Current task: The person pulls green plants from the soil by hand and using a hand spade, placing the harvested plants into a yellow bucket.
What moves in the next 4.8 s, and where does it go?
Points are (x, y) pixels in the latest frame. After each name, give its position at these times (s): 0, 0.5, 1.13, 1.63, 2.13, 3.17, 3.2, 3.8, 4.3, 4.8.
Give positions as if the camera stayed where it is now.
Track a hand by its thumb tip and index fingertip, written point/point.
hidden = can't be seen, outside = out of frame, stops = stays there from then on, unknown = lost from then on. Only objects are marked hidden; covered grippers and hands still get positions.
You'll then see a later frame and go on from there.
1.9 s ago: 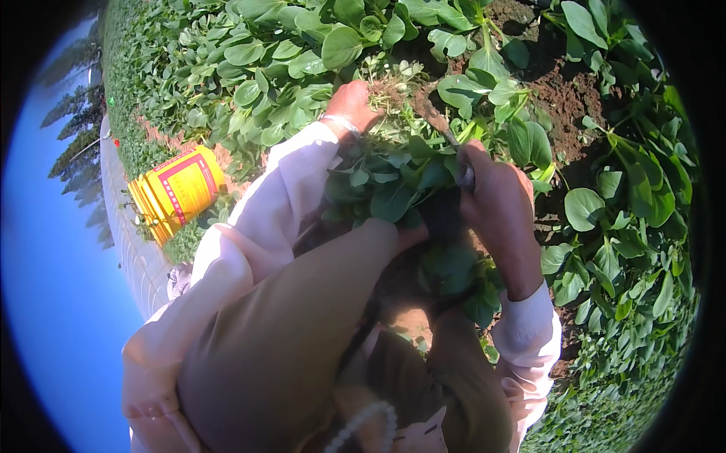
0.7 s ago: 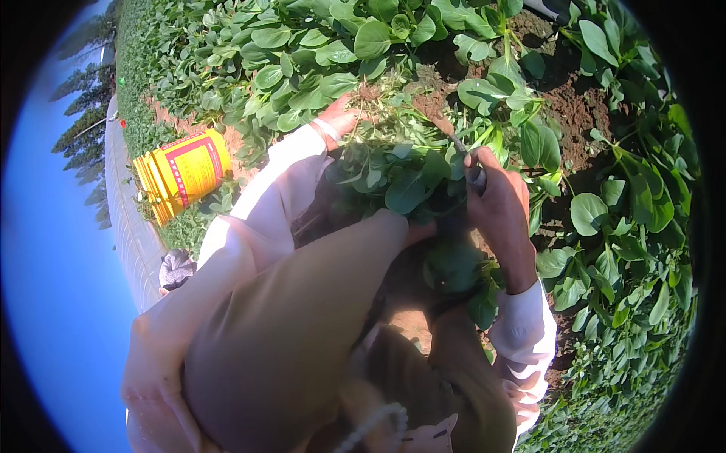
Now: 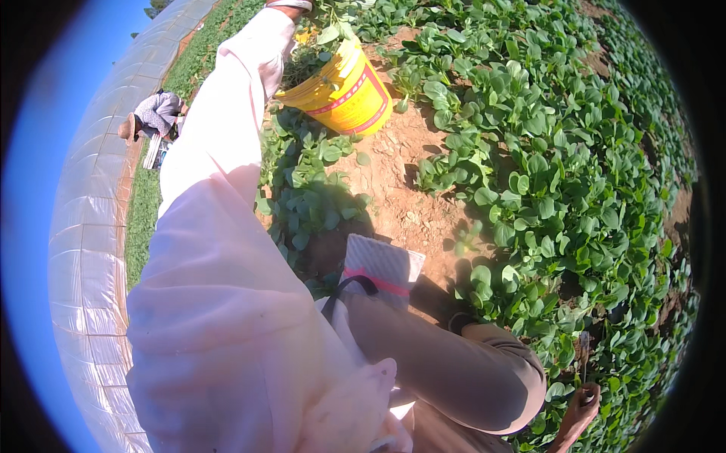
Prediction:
metal hand spade: (584, 362) (578, 416) (575, 384) (569, 334) (549, 351) (533, 337) (529, 344) (529, 350) stops
yellow bucket: (337, 88) (341, 73) (326, 70) (330, 76) stops
bunch of leafy weeds with roots: (327, 23) (313, 30) (313, 30) hidden hidden hidden hidden hidden hidden hidden
small bunch of thin weeds: hidden hidden hidden hidden hidden (544, 297) (545, 297) (556, 300) (566, 302) (559, 314)
left hand: (353, 34)/(341, 2) (341, 65)/(343, 52) (305, 39)/(299, 43) (530, 207)/(537, 202) (540, 312)/(539, 295) (544, 303)/(544, 295) (542, 306)/(542, 296) (549, 313)/(556, 314) (564, 311)/(567, 307) (545, 316)/(551, 316)
right hand: (582, 391)/(584, 391) (565, 443)/(578, 438) (567, 417)/(567, 419) (558, 358)/(563, 354) (532, 371)/(542, 366) (526, 340)/(533, 340) (525, 342)/(533, 342) (516, 359)/(515, 362) (517, 368)/(517, 371) (519, 367)/(517, 369)

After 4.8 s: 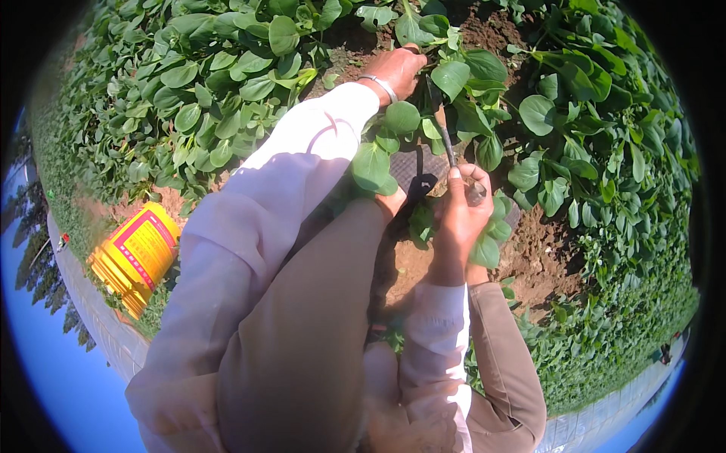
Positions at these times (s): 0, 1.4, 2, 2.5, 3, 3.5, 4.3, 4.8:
metal hand spade: (446, 139) (452, 142) (457, 148) (429, 158) (408, 160) (397, 148) (387, 151) (385, 145)
small bunch of thin weeds: (417, 52) (348, 58) (350, 69) (352, 78) (367, 88) (338, 86) (330, 93) (336, 94)
left hand: (412, 77)/(417, 66) (365, 61)/(370, 56) (422, 98)/(414, 87) (369, 84)/(369, 80) (359, 121)/(358, 110) (349, 103)/(344, 88) (336, 114)/(323, 98) (339, 112)/(330, 95)
right hand: (455, 169)/(460, 170) (464, 165)/(468, 164) (463, 170)/(468, 169) (440, 178)/(446, 176) (421, 183)/(424, 177) (408, 169)/(411, 162) (405, 179)/(406, 174) (401, 171)/(404, 165)

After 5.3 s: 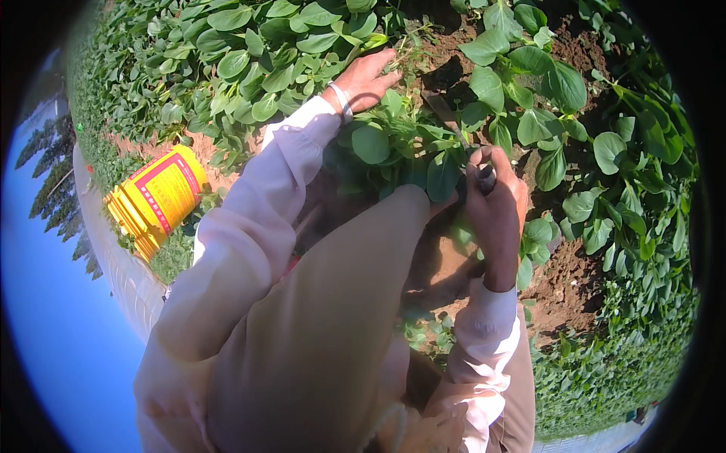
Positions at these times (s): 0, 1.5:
metal hand spade: (461, 138) (478, 183)
small bunch of thin weeds: (403, 58) (436, 117)
left hand: (399, 76)/(398, 59) (423, 128)/(422, 104)
right hand: (472, 166)/(477, 165) (493, 216)/(495, 205)

